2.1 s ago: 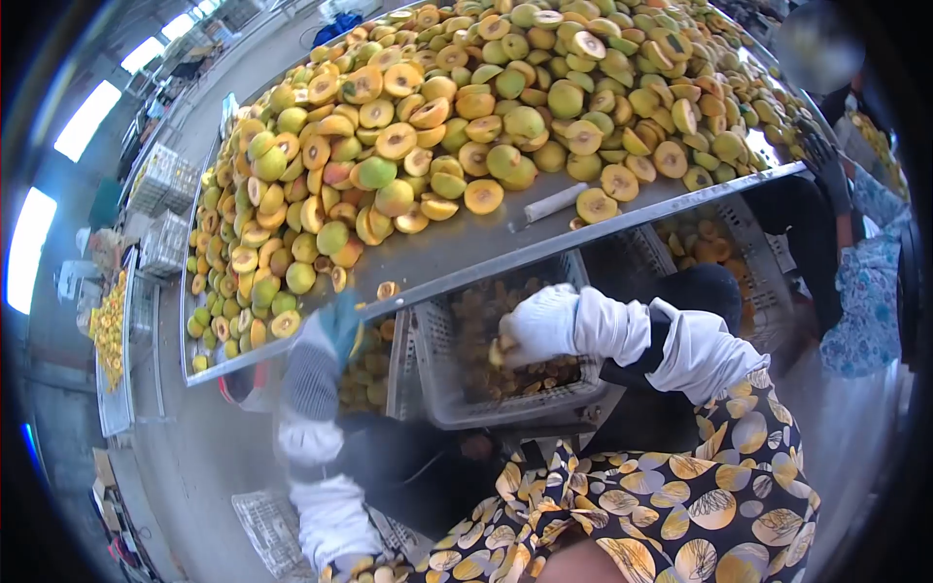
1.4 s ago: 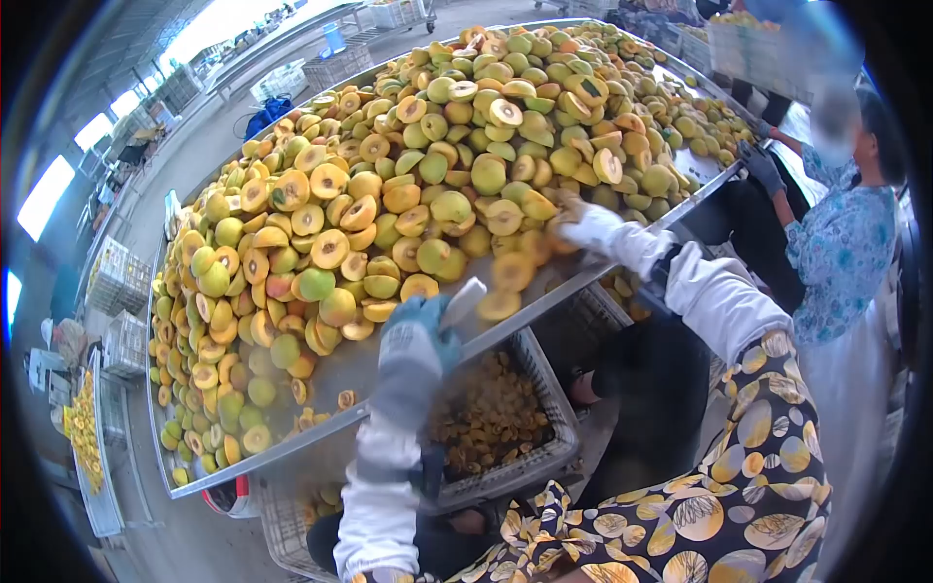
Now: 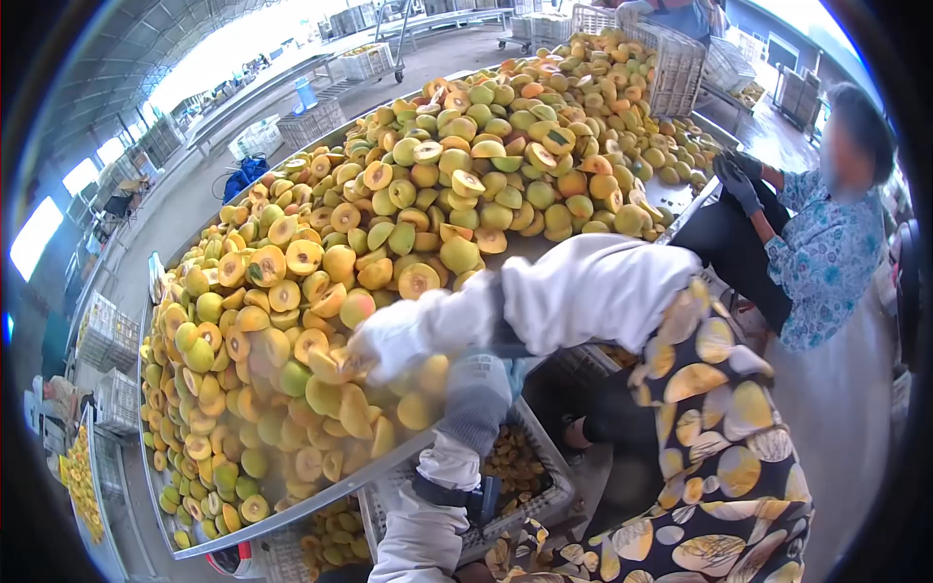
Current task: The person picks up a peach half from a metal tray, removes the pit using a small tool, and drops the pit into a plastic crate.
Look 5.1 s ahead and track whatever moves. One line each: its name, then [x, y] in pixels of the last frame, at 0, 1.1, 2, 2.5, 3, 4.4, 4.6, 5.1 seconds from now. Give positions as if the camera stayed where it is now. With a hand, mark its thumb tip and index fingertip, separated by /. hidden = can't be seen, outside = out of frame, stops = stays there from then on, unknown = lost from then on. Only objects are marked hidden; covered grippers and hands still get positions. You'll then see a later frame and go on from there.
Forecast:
small metal pitting tool: hidden [389, 427] [365, 437] [397, 387] [390, 434] [401, 463] [405, 467] [424, 461]
white-handled knife: hidden [179, 511] [262, 496] stops
yellow peach half: hidden hidden hidden hidden [348, 461] [387, 465] [392, 466] [408, 450]
left hand: [518, 358]/[505, 350] [188, 507]/[190, 513] [243, 502]/[244, 486] [380, 440]/[344, 422] [332, 462]/[331, 437] [343, 476]/[368, 439] [352, 474]/[375, 439] [377, 456]/[388, 426]
right hand: [379, 372]/[371, 356] [414, 443]/[377, 417] [383, 456]/[352, 423] [388, 423]/[385, 390] [387, 467]/[406, 452] [407, 483]/[429, 469] [411, 483]/[428, 474] [425, 472]/[432, 472]

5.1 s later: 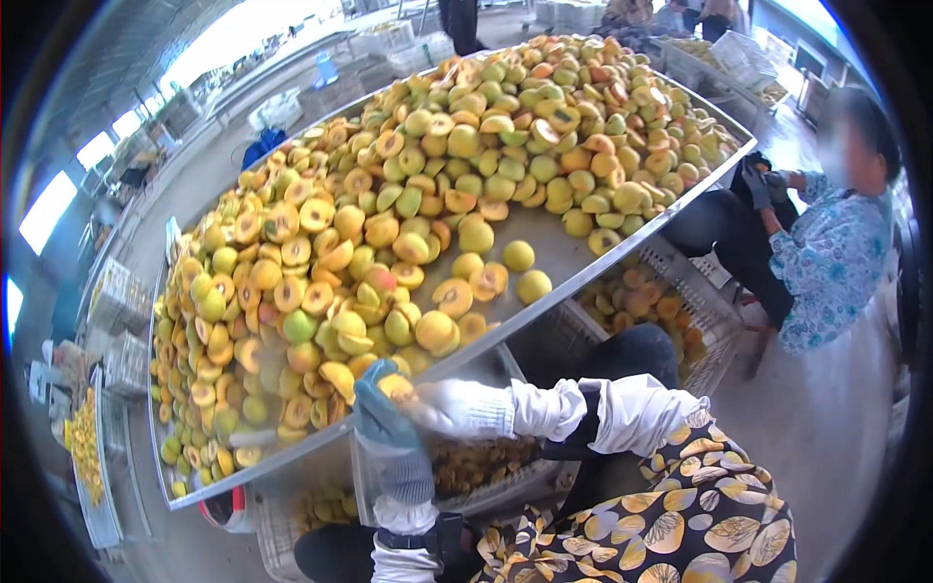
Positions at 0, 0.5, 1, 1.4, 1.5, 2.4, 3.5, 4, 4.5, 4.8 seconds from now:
small metal pitting tool: [410, 402] [410, 396] hidden hidden hidden [440, 432] [386, 421] [383, 418] [398, 423] [401, 433]
yellow peach half: [395, 389] [403, 386] [396, 393] [375, 390] [376, 393] hidden hidden hidden hidden hidden
yellow peach half: hidden hidden hidden hidden hidden hidden [370, 431] [371, 419] [385, 413] [394, 418]
left hand: [364, 389]/[379, 367] [376, 380]/[398, 364] [362, 378]/[397, 373] [344, 382]/[366, 358] [355, 391]/[373, 364] [253, 439]/[246, 441] [330, 419]/[357, 398] [348, 419]/[360, 399] [368, 416]/[376, 396] [359, 410]/[402, 403]
right hand: [408, 411]/[418, 416] [415, 406]/[414, 407] [402, 409]/[424, 440] [381, 417]/[407, 433] [384, 409]/[410, 441] [438, 451]/[453, 430] [389, 432]/[407, 432] [386, 430]/[411, 451] [397, 430]/[416, 453] [403, 423]/[426, 458]

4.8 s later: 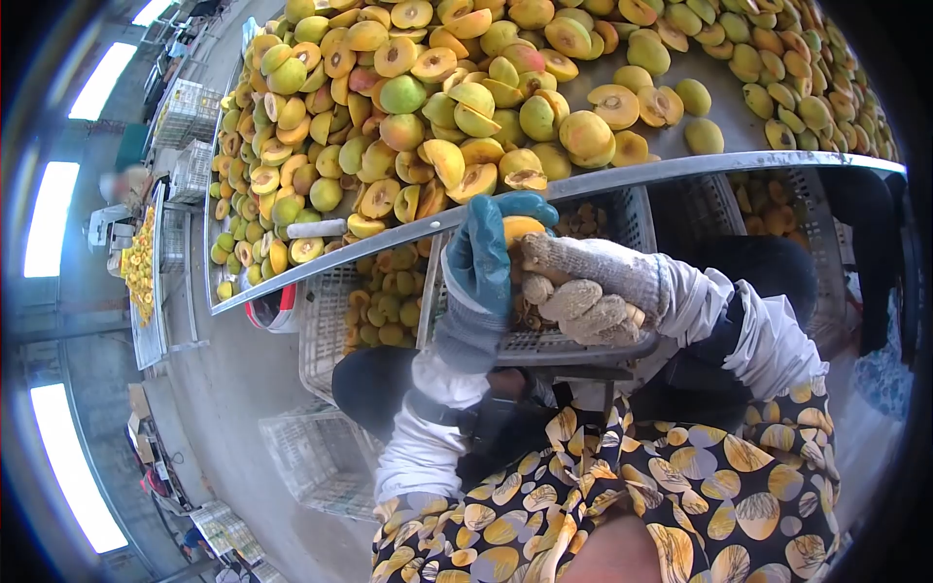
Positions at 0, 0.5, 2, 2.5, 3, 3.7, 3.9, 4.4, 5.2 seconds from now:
small metal pitting tool: [525, 254] [559, 265] [534, 201] [516, 223] [510, 223] [530, 259] [529, 260] [552, 258] [529, 219]
yellow peach half: hidden hidden [507, 205] [491, 227] [491, 219] [522, 218] [503, 243] hidden hidden
yellow peach half: [379, 200] [379, 200] [379, 200] [379, 200] [379, 200] [379, 200] [379, 200] [415, 208] [478, 224]
peach pit with yellow flesh: hidden hidden hidden [495, 230] [502, 242] [511, 259] [514, 263] [540, 254] hidden
left hand: [477, 207]/[535, 212] [382, 218]/[368, 193] [484, 198]/[500, 179] [440, 210]/[471, 179] [461, 218]/[480, 184] [483, 209]/[526, 191] [448, 212]/[509, 216] [398, 193]/[367, 188] [485, 217]/[457, 191]
right hand: [532, 240]/[549, 299] [557, 285]/[585, 270] [509, 230]/[521, 209] [516, 242]/[534, 249] [509, 229]/[521, 277] [529, 228]/[550, 290] [521, 292]/[546, 290] [546, 279]/[574, 256] [521, 223]/[530, 274]

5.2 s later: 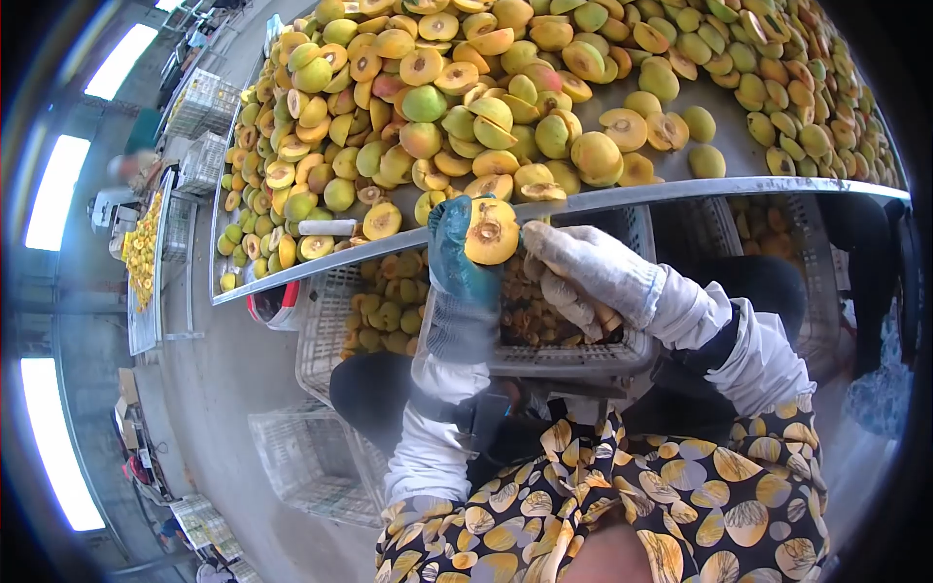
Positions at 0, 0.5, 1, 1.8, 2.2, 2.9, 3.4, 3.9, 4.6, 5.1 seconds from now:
small metal pitting tool: [541, 227] [528, 224] [521, 236] [552, 247] [537, 259] [541, 242] [531, 221] [526, 236] [572, 272] [534, 234]
yellow peach half: [490, 232] [519, 215] [508, 240] [533, 210] [525, 234] hidden hidden hidden hidden hidden
yellow peach half: [382, 220] [382, 220] [382, 220] [382, 220] [382, 220] [390, 197] [503, 233] [525, 226] hidden hidden
peach pit with yellow flesh: [488, 232] [497, 237] [506, 243] [523, 247] [533, 250] [541, 233] hidden hidden hidden hidden
peach pit with yellow flesh: hidden hidden hidden hidden hidden hidden [502, 231] [522, 236] [563, 268] hidden
left hand: [497, 227]/[472, 199] [480, 204]/[502, 185] [469, 211]/[506, 201] [497, 204]/[527, 179] [462, 208]/[499, 208] [405, 206]/[385, 185] [489, 214]/[503, 195] [484, 210]/[523, 196] [402, 223]/[394, 229] [400, 182]/[400, 172]
right hand: [534, 230]/[539, 281] [530, 232]/[533, 266] [519, 251]/[532, 271] [552, 221]/[557, 280] [539, 272]/[562, 302] [539, 261]/[556, 272] [541, 233]/[545, 276] [529, 240]/[543, 288] [571, 295]/[592, 287] [545, 255]/[559, 273]

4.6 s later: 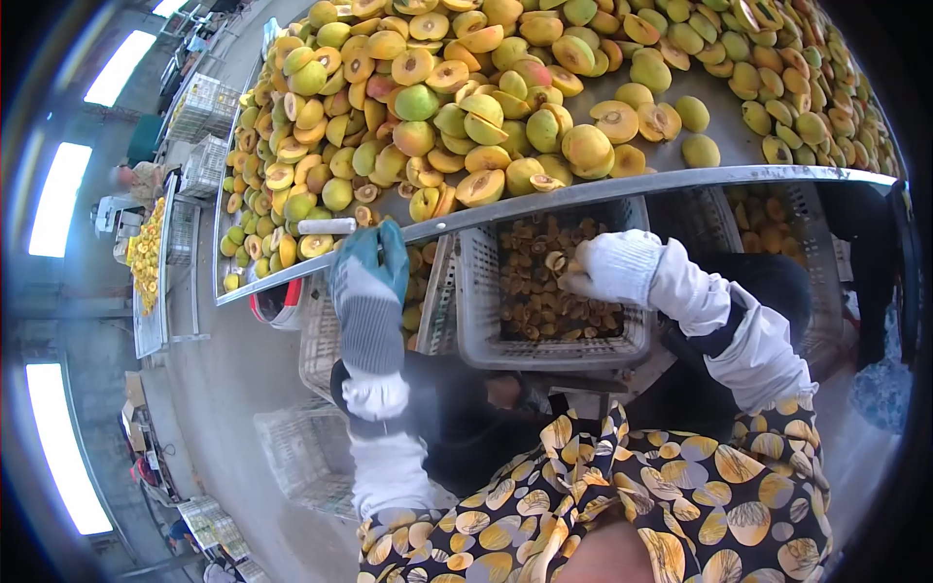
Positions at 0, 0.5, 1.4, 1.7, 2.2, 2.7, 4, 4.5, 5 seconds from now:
small metal pitting tool: [564, 264] [522, 226] [523, 224] [523, 224] [552, 235] [551, 251] [558, 268] [534, 198] [553, 194]
yellow peach half: hidden [385, 196] [511, 225] [522, 215] [544, 216] [544, 219] hidden hidden hidden
left hand: [395, 220]/[388, 225] [392, 180]/[392, 170] [461, 194]/[515, 185] [478, 193]/[533, 191] [509, 193]/[552, 200] [500, 197]/[560, 206] [429, 207]/[400, 221] [464, 198]/[445, 191] [438, 193]/[449, 179]
right hand: [563, 287]/[585, 279] [532, 247]/[548, 265] [523, 238]/[545, 251] [530, 232]/[537, 268] [549, 229]/[549, 284] [555, 236]/[564, 290] [548, 294]/[571, 278] [529, 199]/[539, 237] [549, 202]/[556, 236]

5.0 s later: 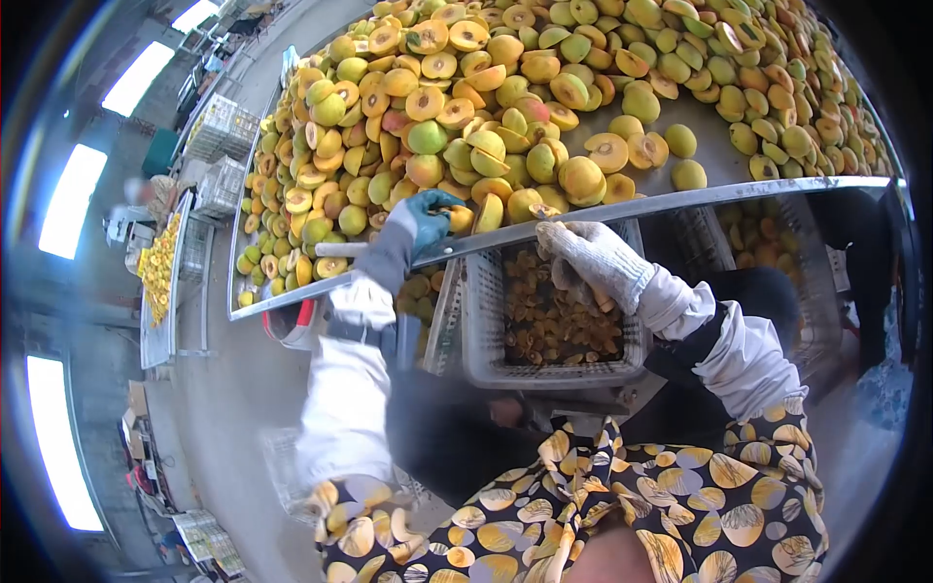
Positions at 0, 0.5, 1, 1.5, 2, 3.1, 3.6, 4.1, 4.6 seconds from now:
small metal pitting tool: [547, 219] [557, 204] [547, 216] [524, 239] [524, 242] [531, 253] [524, 251] [525, 263] [532, 281]
orange-yellow peach half: [456, 219] [516, 225] [508, 237] [509, 243] [513, 236] [522, 244] [516, 243] [526, 253] [533, 263]
left hand: [446, 220]/[456, 208] [521, 235]/[493, 189] [517, 234]/[493, 197] [478, 224]/[496, 198] [471, 226]/[506, 204] [488, 239]/[512, 213] [477, 245]/[502, 211] [487, 233]/[533, 228] [513, 242]/[546, 249]
right hand: [543, 225]/[551, 257] [540, 230]/[540, 239] [531, 244]/[541, 250] [522, 261]/[547, 257] [524, 263]/[551, 261] [530, 264]/[543, 279] [522, 265]/[540, 275] [534, 262]/[543, 310] [536, 273]/[547, 318]

